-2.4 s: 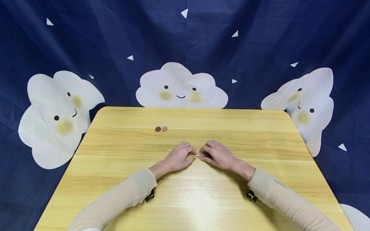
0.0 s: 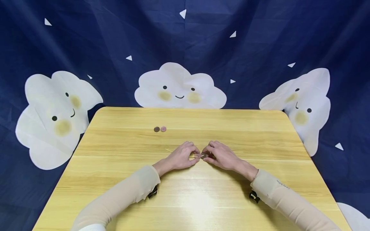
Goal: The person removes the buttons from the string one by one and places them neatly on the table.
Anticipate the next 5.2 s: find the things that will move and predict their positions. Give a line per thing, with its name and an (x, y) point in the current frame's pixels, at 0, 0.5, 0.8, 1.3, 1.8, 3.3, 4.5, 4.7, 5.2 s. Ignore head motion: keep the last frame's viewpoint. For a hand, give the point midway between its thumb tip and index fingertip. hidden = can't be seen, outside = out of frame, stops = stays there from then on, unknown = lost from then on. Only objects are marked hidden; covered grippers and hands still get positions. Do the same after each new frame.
pink button: (197, 156) (196, 156) (194, 155) (191, 154) (186, 154) (175, 152) (166, 151) stops
yellow string: (192, 157) (191, 157) (190, 157) (195, 155) (193, 155) (187, 154) stops
left hand: (198, 158) (197, 158) (195, 157) (191, 157) (187, 156) (176, 153) (167, 152) (165, 152) (163, 152)

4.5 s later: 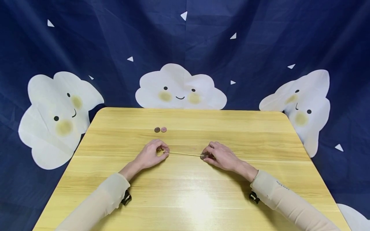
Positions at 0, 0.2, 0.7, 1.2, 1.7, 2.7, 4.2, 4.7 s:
pink button: (166, 151) (165, 151) (164, 151) (161, 149) (156, 146) (151, 134) (151, 130) (151, 130)
left hand: (167, 153) (166, 152) (164, 152) (161, 151) (155, 147) (150, 135) (150, 131) (150, 130)

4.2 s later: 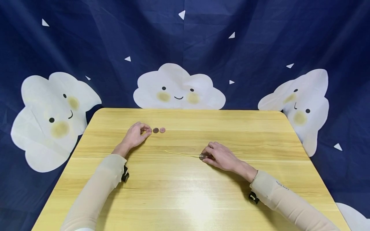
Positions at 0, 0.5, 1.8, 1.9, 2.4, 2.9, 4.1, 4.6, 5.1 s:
yellow string: (183, 154) (184, 154) (183, 154) (183, 154) (184, 154) (189, 156) (195, 156) stops
left hand: (148, 131) (148, 131) (148, 134) (150, 135) (168, 144) (183, 153) (196, 158) stops

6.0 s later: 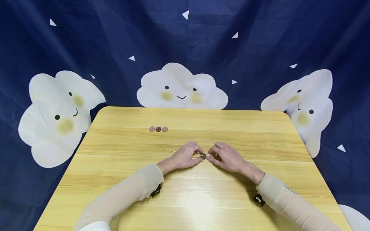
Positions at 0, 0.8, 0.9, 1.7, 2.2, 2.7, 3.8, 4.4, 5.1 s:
dark brown button: (203, 156) (203, 156) (203, 156) (200, 155) (196, 155) (193, 154) (180, 151) (173, 150) (167, 149)
yellow string: (195, 156) (196, 156) (196, 156) (194, 156) (192, 156) (198, 155) (190, 153) (189, 153) (187, 153)
left hand: (202, 158) (204, 158) (204, 158) (200, 157) (196, 157) (192, 157) (180, 153) (173, 152) (167, 152)

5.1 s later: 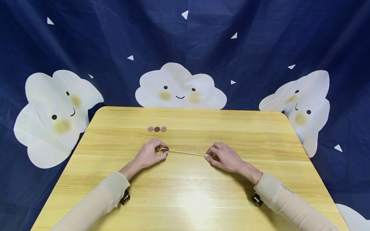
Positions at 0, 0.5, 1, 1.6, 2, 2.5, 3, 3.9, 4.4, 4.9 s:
dark brown button: (165, 150) (161, 149) (157, 147) (146, 140) (142, 135) (142, 132) (143, 129) stops
left hand: (166, 152) (161, 151) (157, 150) (145, 142) (140, 137) (141, 133) (142, 130) (142, 130) (142, 128) (153, 133)

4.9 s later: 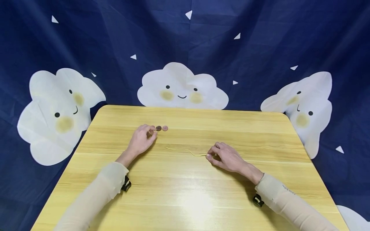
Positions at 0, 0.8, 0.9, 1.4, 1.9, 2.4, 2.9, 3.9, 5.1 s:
pink button: hidden hidden hidden hidden hidden hidden (209, 156) (208, 156) (200, 155)
yellow string: (187, 150) (189, 152) (190, 152) (201, 155) (199, 154) (199, 154) (200, 155) (202, 155) (195, 155)
left hand: (155, 132) (182, 147) (186, 148) (198, 154) (203, 156) (204, 157) (203, 158) (209, 157) (201, 157)

